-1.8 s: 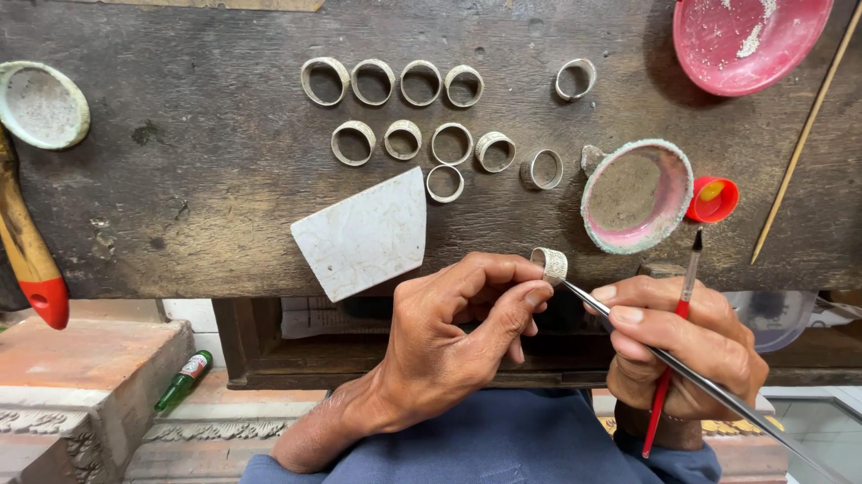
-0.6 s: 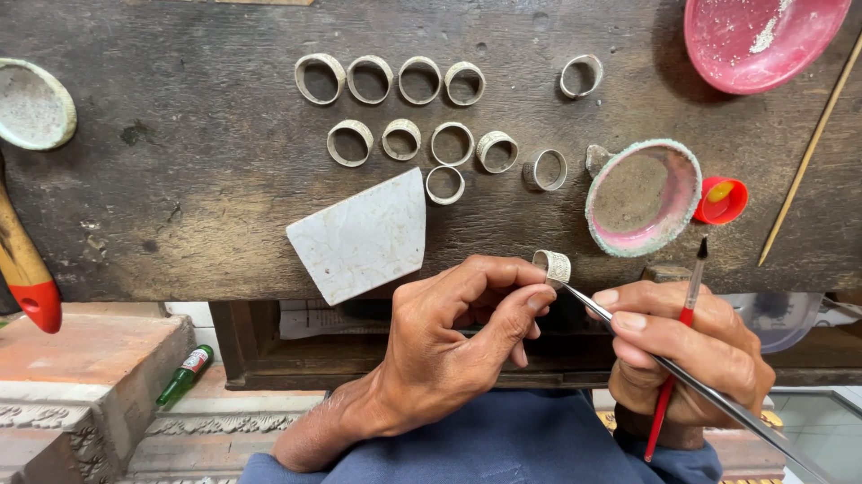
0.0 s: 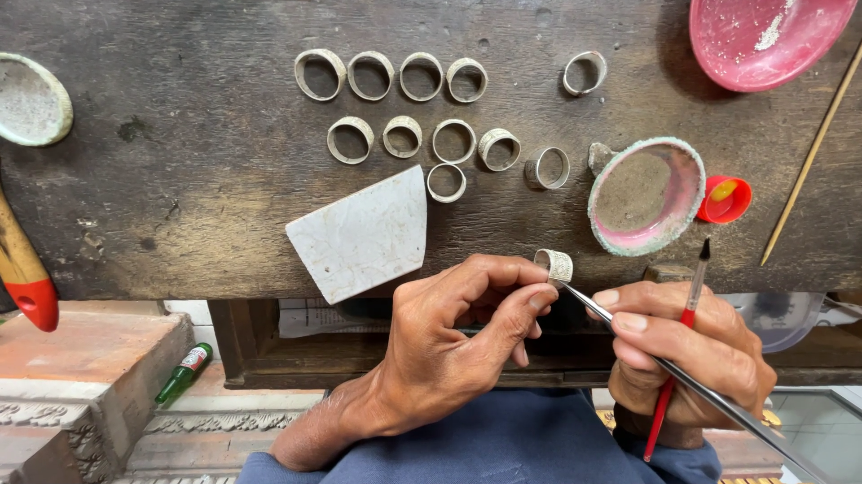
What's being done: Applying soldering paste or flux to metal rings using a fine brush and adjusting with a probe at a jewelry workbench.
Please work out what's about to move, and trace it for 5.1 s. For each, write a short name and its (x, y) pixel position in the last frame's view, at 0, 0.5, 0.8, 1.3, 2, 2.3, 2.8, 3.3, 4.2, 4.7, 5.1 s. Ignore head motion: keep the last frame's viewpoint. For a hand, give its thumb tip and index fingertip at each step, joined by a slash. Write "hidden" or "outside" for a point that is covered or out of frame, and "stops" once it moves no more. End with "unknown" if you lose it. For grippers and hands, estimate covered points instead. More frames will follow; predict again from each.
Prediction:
metal tweezers: (698, 384) (683, 384) (684, 384) (679, 382) (710, 380) (719, 389) (701, 370) (694, 369) (714, 361) (722, 355) (722, 353)
fine red-handled brush: (677, 351) (670, 350) (671, 350) (671, 348) (703, 361) (686, 372) (668, 363) (660, 361) (678, 359) (685, 357) (685, 356)
left hand: (546, 297)/(546, 286) (545, 298)/(545, 285) (546, 297)/(546, 286) (545, 297)/(546, 284) (534, 301)/(537, 288) (532, 307)/(536, 289) (531, 311)/(533, 297) (531, 313)/(533, 300) stops
right hand: (634, 349)/(628, 329) (623, 350)/(622, 331) (622, 353)/(623, 332) (615, 351)/(621, 330) (660, 325)/(648, 313) (659, 354)/(661, 333) (635, 339)/(646, 318) (617, 335)/(623, 316) (643, 336)/(644, 315) (655, 329)/(648, 311) (658, 330)/(653, 312)

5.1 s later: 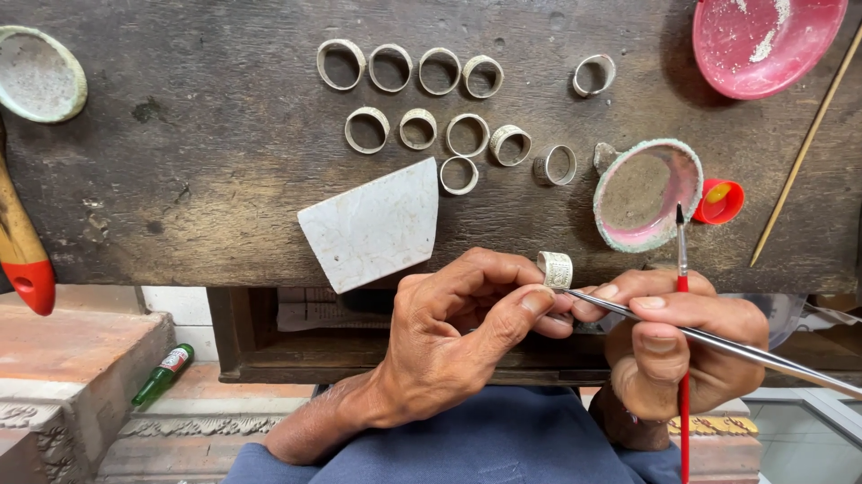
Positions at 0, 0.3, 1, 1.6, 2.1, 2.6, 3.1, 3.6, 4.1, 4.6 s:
patterned silver ring: (555, 269) (555, 270) (559, 262) (547, 259) (546, 261) (547, 261) (551, 264) (572, 269) (587, 256) (546, 244)
metal tweezers: (718, 342) (723, 338) (726, 339) (689, 365) (669, 366) (667, 365) (769, 384) outside (831, 187) (831, 187)
fine red-handled brush: (683, 346) (685, 342) (703, 340) (674, 350) (656, 348) (655, 346) (741, 361) outside (859, 344) outside
left hand: (541, 298)/(546, 291) (541, 300)/(548, 293) (544, 292)/(548, 285) (543, 298)/(537, 281) (546, 299)/(538, 283) (545, 299)/(539, 283) (547, 300)/(542, 286) (565, 305)/(556, 295) (579, 292)/(570, 282) (539, 282)/(534, 270)
right hand: (658, 320)/(652, 304) (661, 318)/(656, 304) (681, 330)/(684, 304) (628, 321)/(641, 304) (614, 324)/(623, 310) (613, 327)/(620, 310) (734, 372)/(729, 324) outside (852, 290)/(861, 257) outside/(838, 293)

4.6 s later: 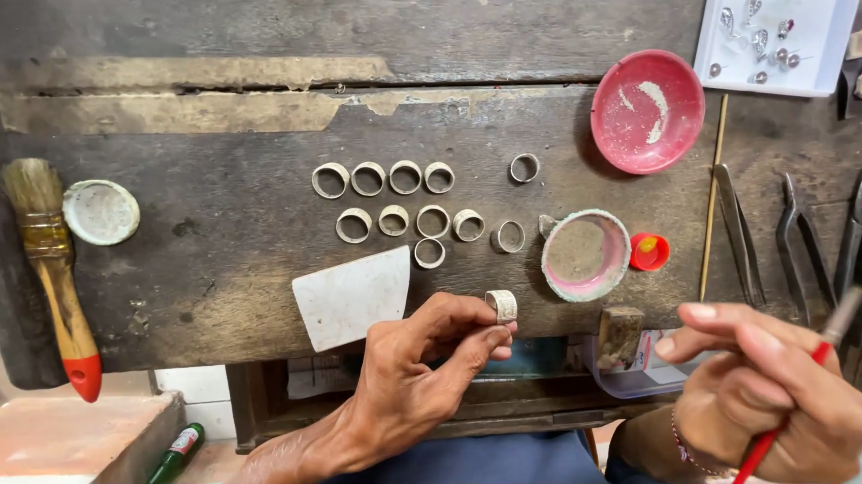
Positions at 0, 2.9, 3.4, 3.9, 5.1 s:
patterned silver ring: (502, 305) (508, 306) (508, 306) (512, 318) (527, 321)
fine red-handled brush: (801, 383) hidden hidden (717, 395) (661, 364)
left hand: (500, 337)/(495, 328) (495, 330)/(497, 304) (496, 329)/(497, 302) (498, 336)/(503, 312) (510, 339)/(514, 314)
right hand: (771, 353)/(745, 324) (810, 433)/(833, 442) (821, 467)/(846, 477) (662, 358)/(621, 358) (598, 337)/(603, 297)

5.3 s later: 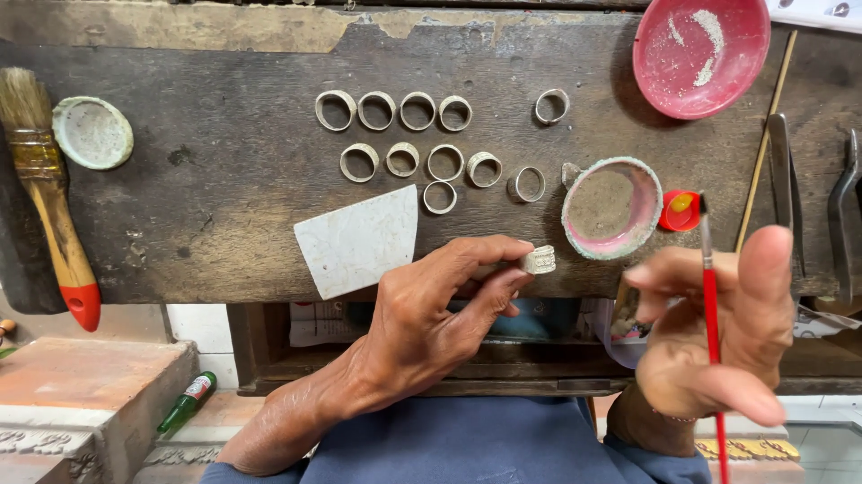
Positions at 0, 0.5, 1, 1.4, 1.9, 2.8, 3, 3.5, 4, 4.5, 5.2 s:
patterned silver ring: (539, 259) (538, 255) (542, 253) (543, 250) (542, 248) (542, 246) stops
fine red-handled brush: (714, 336) (703, 334) (752, 309) (737, 294) (729, 288) (738, 293) (723, 324) (705, 352) (706, 354) (707, 353) (699, 352)
left hand: (519, 279)/(524, 251) (520, 277)/(526, 249) (521, 274)/(527, 250) (521, 273)/(527, 245) (520, 270)/(528, 240) (525, 270)/(526, 244) (525, 267)/(523, 241) (526, 267)/(522, 253) (525, 268)/(522, 252) (510, 262)/(520, 244) (503, 263)/(523, 242)
right hand: (751, 403)/(774, 232) (669, 286)/(698, 256) (691, 268)/(689, 253) (667, 246)/(667, 241) (658, 242)/(659, 237) (691, 270)/(687, 265) (672, 288)/(675, 284) (639, 302)/(644, 300) stops

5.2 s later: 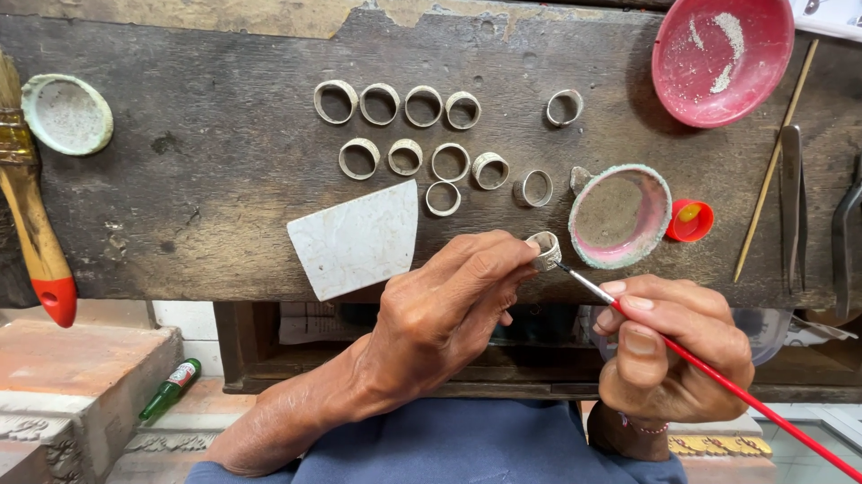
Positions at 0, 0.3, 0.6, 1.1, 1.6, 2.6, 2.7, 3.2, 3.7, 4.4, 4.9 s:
fine red-handled brush: (706, 370) (703, 368) (699, 367) (704, 369) (702, 366) (757, 305) (755, 303) (739, 301) (737, 295) (719, 351) (718, 349)
right hand: (642, 318)/(645, 315) (641, 317)/(641, 314) (635, 314)/(634, 311) (642, 317)/(641, 313) (637, 315)/(634, 307) (705, 270)/(695, 269) (702, 264)/(694, 263) (674, 254)/(671, 250) (687, 260)/(679, 259) (659, 310)/(659, 299) (655, 310)/(651, 293)

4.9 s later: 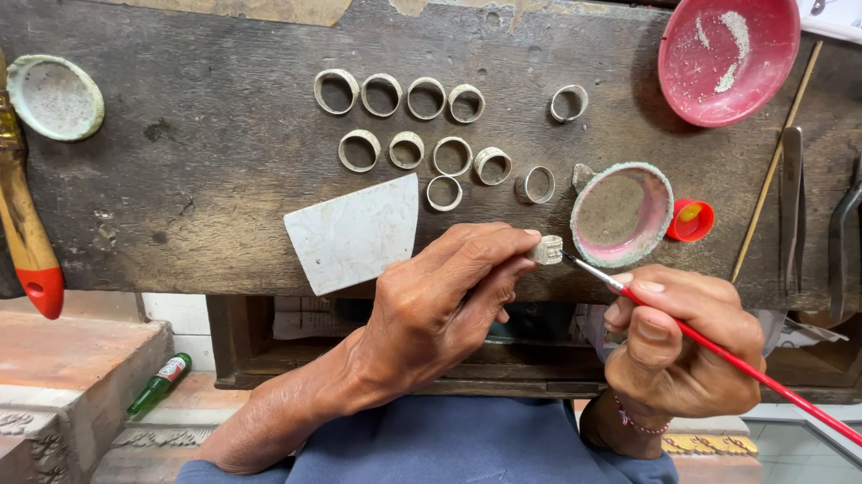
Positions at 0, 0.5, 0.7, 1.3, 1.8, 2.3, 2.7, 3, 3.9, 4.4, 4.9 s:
fine red-handled brush: (718, 350) (713, 347) (712, 346) (709, 345) (705, 344) (702, 343) (704, 342) (704, 342) (705, 342) (707, 343) (740, 315)
right hand: (656, 310)/(651, 292) (649, 310)/(646, 290) (655, 311)/(655, 295) (654, 311)/(652, 296) (653, 310)/(645, 297) (649, 309)/(641, 297) (651, 313)/(643, 297) (654, 314)/(648, 298) (654, 309)/(648, 296) (654, 304)/(649, 298) (679, 263)/(680, 255)

